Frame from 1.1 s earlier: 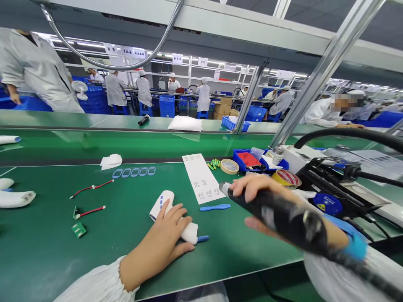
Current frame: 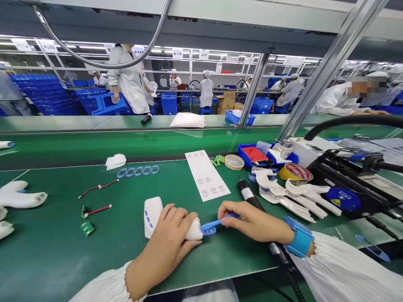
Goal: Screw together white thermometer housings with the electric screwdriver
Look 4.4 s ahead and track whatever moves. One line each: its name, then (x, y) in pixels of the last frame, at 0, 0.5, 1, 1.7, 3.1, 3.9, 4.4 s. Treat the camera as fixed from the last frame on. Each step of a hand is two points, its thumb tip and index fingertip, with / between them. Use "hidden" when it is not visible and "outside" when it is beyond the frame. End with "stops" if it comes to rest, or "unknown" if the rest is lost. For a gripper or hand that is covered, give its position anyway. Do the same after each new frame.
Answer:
white thermometer housing: (170, 221) (170, 216) (171, 215) (171, 214) (182, 161) (177, 180) (183, 162)
blue plastic pry tool: (219, 221) (210, 218) (205, 218) hidden (212, 207) stops
blue battery cover: (210, 232) (205, 226) (204, 223) (207, 238) stops
left hand: (198, 236)/(199, 218) (197, 231)/(198, 215) (199, 230)/(196, 219) (201, 230)/(196, 219) (132, 195)/(143, 193) (134, 195)/(143, 197) (135, 195)/(145, 198)
right hand: (221, 219)/(221, 223) (204, 219)/(199, 222) (201, 217)/(201, 220) (202, 217)/(203, 219) (190, 162)/(185, 147) (190, 176)/(184, 158) (197, 177)/(191, 156)

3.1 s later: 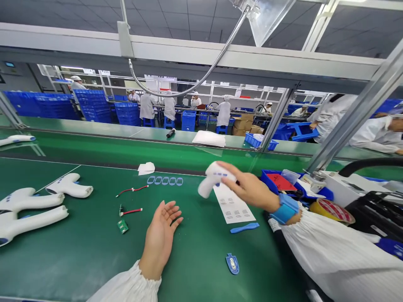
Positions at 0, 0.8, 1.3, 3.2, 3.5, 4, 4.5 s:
white thermometer housing: (215, 177) (210, 194) (218, 178) (213, 213) (206, 204) (202, 185) (207, 162)
left hand: (165, 201)/(174, 201) (167, 201)/(174, 205) (168, 202)/(176, 206) (215, 255)/(210, 223) (199, 222)/(199, 208) (174, 205)/(175, 201) (172, 204)/(176, 203)
right hand: (223, 179)/(218, 165) (225, 193)/(217, 174) (233, 195)/(226, 174) (211, 234)/(205, 227) (218, 225)/(213, 190) (211, 179)/(208, 163) (212, 175)/(210, 158)

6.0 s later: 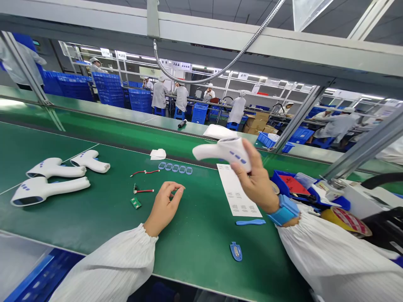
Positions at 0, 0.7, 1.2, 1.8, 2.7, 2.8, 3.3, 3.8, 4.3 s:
black electric screwdriver: hidden (309, 246) (309, 246) (309, 246) (309, 246) (309, 246) (309, 246) (306, 262) outside
white thermometer housing: (223, 152) (223, 202) (195, 213) (218, 229) (239, 218) (240, 221) (248, 222) (225, 240) (228, 242)
blue battery cover: (236, 251) (236, 251) (238, 242) (242, 227) (269, 199) (275, 208) (284, 220) (249, 257) (250, 257)
left hand: (181, 188)/(185, 189) (192, 190)/(204, 198) (206, 201)/(198, 192) (227, 241)/(227, 231) (239, 233)/(231, 218) (238, 232)/(231, 219) (233, 231)/(232, 215) (208, 233)/(223, 232) (217, 240)/(225, 230)
right hand: (227, 169)/(227, 148) (233, 217)/(224, 198) (245, 252)/(227, 237) (244, 221)/(236, 218) (266, 204)/(249, 192) (260, 209)/(245, 192) (260, 231)/(248, 211) (330, 260)/(289, 243) (367, 190)/(381, 179)

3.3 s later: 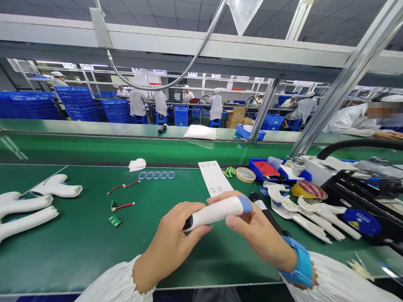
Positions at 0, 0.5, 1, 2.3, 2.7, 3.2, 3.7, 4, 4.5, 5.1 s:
black electric screwdriver: (269, 218) (279, 236) (332, 166) (318, 191) (312, 195) (278, 192) (253, 193) (248, 195) (245, 195) (244, 194)
white thermometer housing: (214, 214) (206, 235) (207, 236) (202, 236) stops
blue battery cover: (245, 204) (230, 245) (230, 245) (231, 248) stops
left hand: (207, 225)/(206, 210) (191, 233)/(206, 228) (199, 237)/(206, 225) (229, 228)/(233, 222) (228, 236)/(225, 237) (227, 264)/(221, 238) stops
right hand: (223, 220)/(215, 204) (296, 228)/(264, 222) (307, 164)/(315, 152) (314, 182)/(305, 175) (288, 202)/(286, 190) (255, 197)/(257, 186) (234, 199)/(236, 189) (228, 204)/(231, 200) (264, 200)/(227, 192) (260, 195)/(228, 198)

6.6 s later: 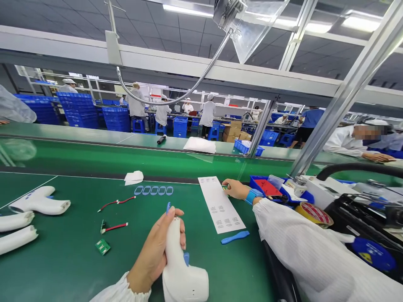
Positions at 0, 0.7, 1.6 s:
white thermometer housing: (178, 264) (184, 291) (186, 296)
blue battery cover: (169, 207) (183, 222) (191, 255)
pair of green batteries: (225, 187) (186, 240) hidden
left hand: (178, 207)/(182, 213) (187, 221)/(193, 227) (186, 231)/(197, 221)
right hand: (219, 187)/(220, 186) (185, 226)/(188, 217) (188, 229)/(174, 232)

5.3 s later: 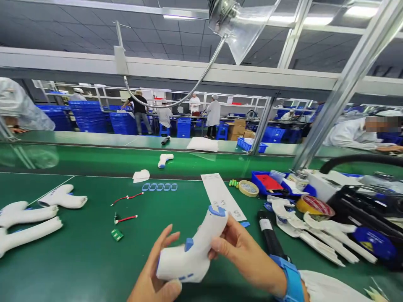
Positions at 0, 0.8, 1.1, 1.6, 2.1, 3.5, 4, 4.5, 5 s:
black electric screwdriver: (272, 243) (272, 243) (272, 243) (294, 231) (338, 205) (257, 205) (288, 202) (287, 266) (288, 255)
white thermometer housing: (194, 250) (218, 245) (213, 244) (207, 242) (202, 241) (203, 242) (201, 243) (194, 240) (190, 238)
blue battery cover: (217, 211) (252, 231) (246, 238) (238, 246) (231, 253) (232, 255) (228, 255) (222, 258) (220, 255)
left hand: (175, 281)/(171, 227) (194, 231)/(193, 232) unknown
right hand: (211, 239)/(205, 225) (257, 225)/(225, 226) unknown

